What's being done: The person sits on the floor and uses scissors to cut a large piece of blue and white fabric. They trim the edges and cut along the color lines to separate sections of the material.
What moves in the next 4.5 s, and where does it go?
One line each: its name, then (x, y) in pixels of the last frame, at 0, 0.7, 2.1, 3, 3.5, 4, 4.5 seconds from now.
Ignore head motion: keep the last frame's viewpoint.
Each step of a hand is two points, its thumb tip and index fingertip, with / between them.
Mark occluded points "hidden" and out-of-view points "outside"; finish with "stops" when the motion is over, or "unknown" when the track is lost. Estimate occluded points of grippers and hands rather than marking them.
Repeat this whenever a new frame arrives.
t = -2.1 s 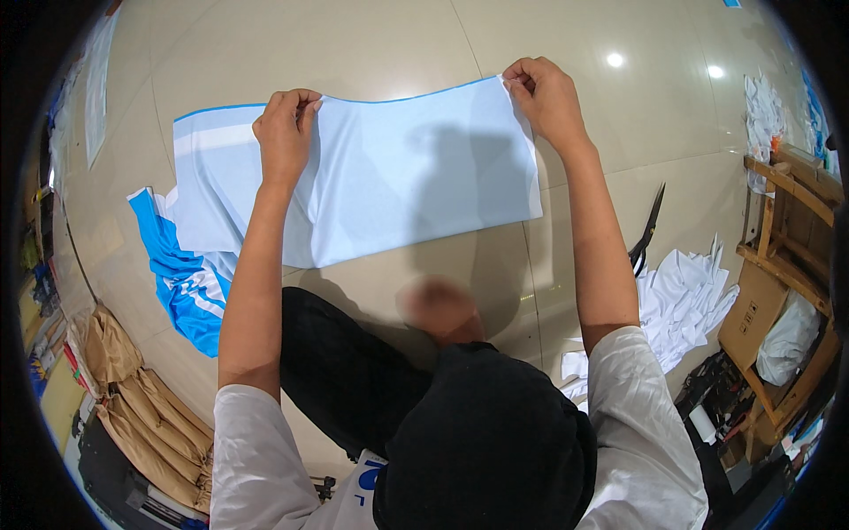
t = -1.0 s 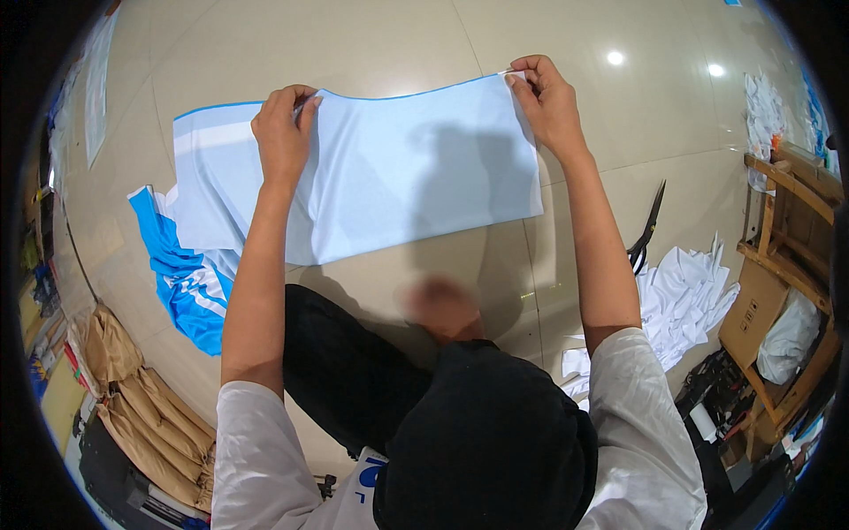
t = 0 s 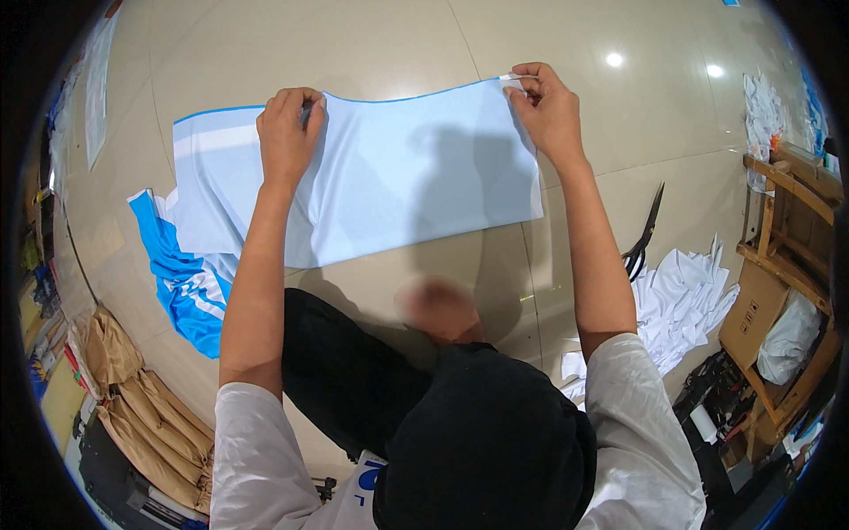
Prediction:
light blue and white fabric panel: (365, 172) (366, 173) (365, 172) (367, 173) (335, 176) (319, 178) (320, 179)
left hand: (323, 101)/(316, 99) (321, 100)/(315, 99) (318, 91)/(314, 88) (381, 138)/(364, 102) (326, 149)/(303, 106) (408, 144)/(389, 94) (424, 154)/(415, 100)
right hand: (508, 90)/(518, 73) (509, 91)/(520, 74) (512, 88)/(514, 81) (512, 87)/(516, 79) (455, 86)/(462, 72) (440, 79)/(450, 60) (448, 85)/(462, 65)

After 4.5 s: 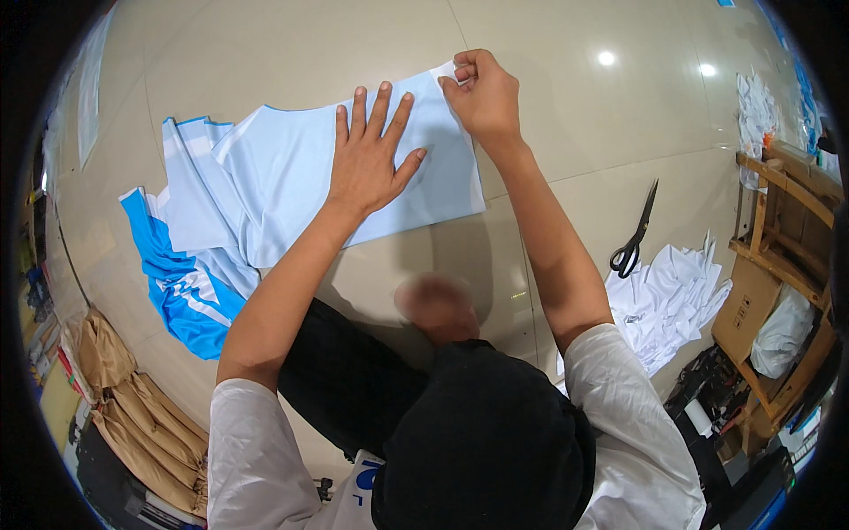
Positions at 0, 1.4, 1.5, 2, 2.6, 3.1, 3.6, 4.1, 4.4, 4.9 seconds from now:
light blue and white fabric panel: (316, 175) (316, 173) (315, 173) (318, 173) (309, 149) stops
right hand: (445, 81)/(459, 61) (455, 140)/(475, 117) (460, 146)/(480, 124) (458, 164)/(471, 136) (396, 187)/(417, 138) (413, 167)/(438, 129) (462, 132)/(472, 132) (467, 138)/(472, 129) (424, 140)/(440, 102) unknown

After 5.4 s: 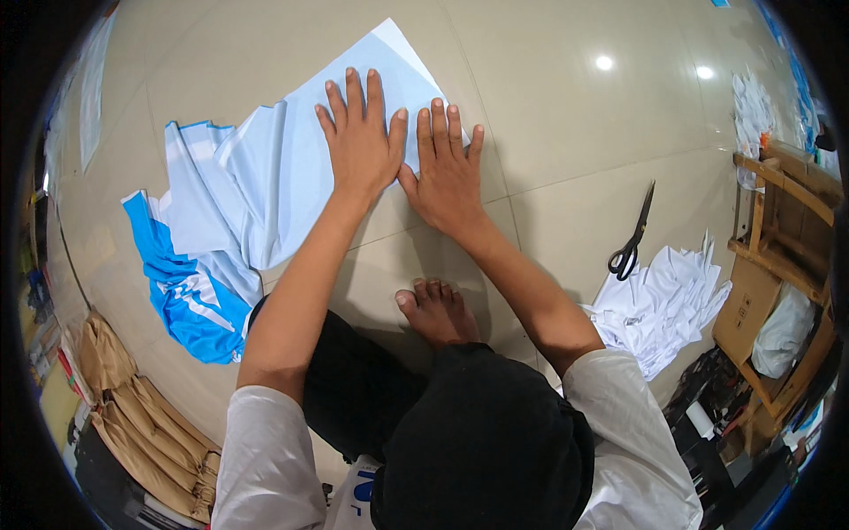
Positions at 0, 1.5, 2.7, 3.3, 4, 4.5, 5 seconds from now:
black scissors: (637, 235) (641, 236) (504, 235) (491, 221) stops
left hand: (403, 110)/(372, 72) (452, 169)/(407, 99) (417, 108)/(373, 67) unknown
right hand: (400, 168)/(426, 114) (630, 250)/(627, 254) (497, 265)/(512, 281) (483, 253)/(502, 271) (485, 251)/(501, 272) (486, 254)/(496, 272) (482, 250)/(493, 268)

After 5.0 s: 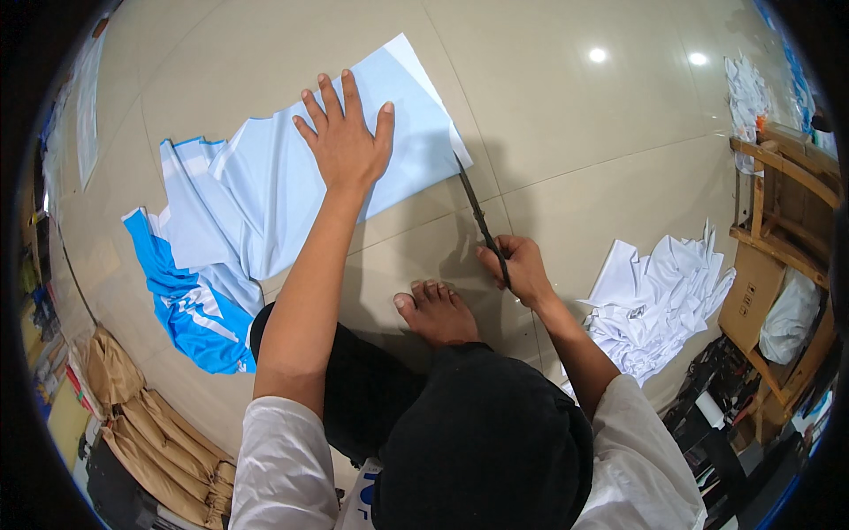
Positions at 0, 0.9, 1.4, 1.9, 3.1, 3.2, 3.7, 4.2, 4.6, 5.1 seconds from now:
black scissors: (479, 216) (474, 211) (470, 210) (465, 205) (454, 199) (453, 200) (445, 200) (440, 197) stops
right hand: (478, 250)/(490, 268) (470, 244)/(480, 261) (462, 241)/(471, 257) (458, 238)/(468, 257) (442, 226)/(447, 247) (441, 225)/(446, 247) (429, 224)/(432, 246) (421, 217)/(425, 239) (415, 217)/(416, 239) (414, 213)/(417, 235)

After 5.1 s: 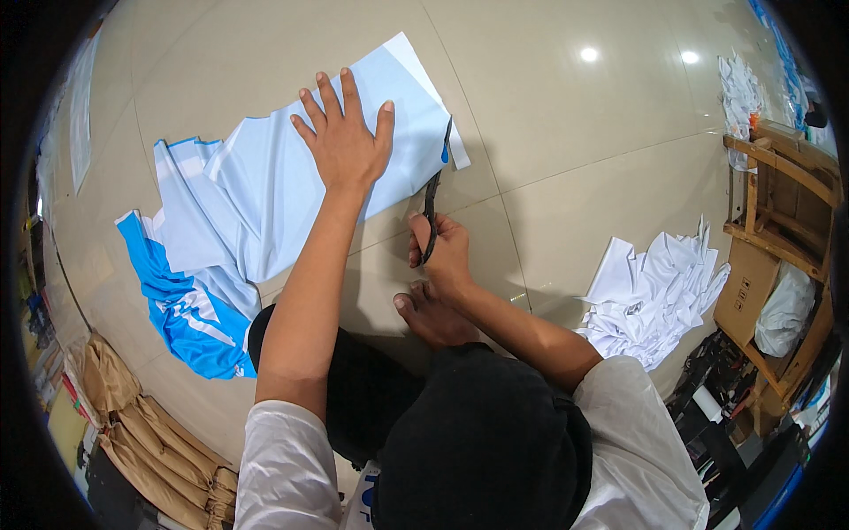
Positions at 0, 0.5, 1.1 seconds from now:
light blue and white fabric panel: hidden (308, 166) (312, 183)
black scissors: (432, 193) (461, 202) (505, 234)
small white fabric scrap: (459, 148) (477, 153) (561, 189)
right hand: (412, 213)/(415, 235) (445, 227)/(450, 248) (500, 266)/(512, 282)

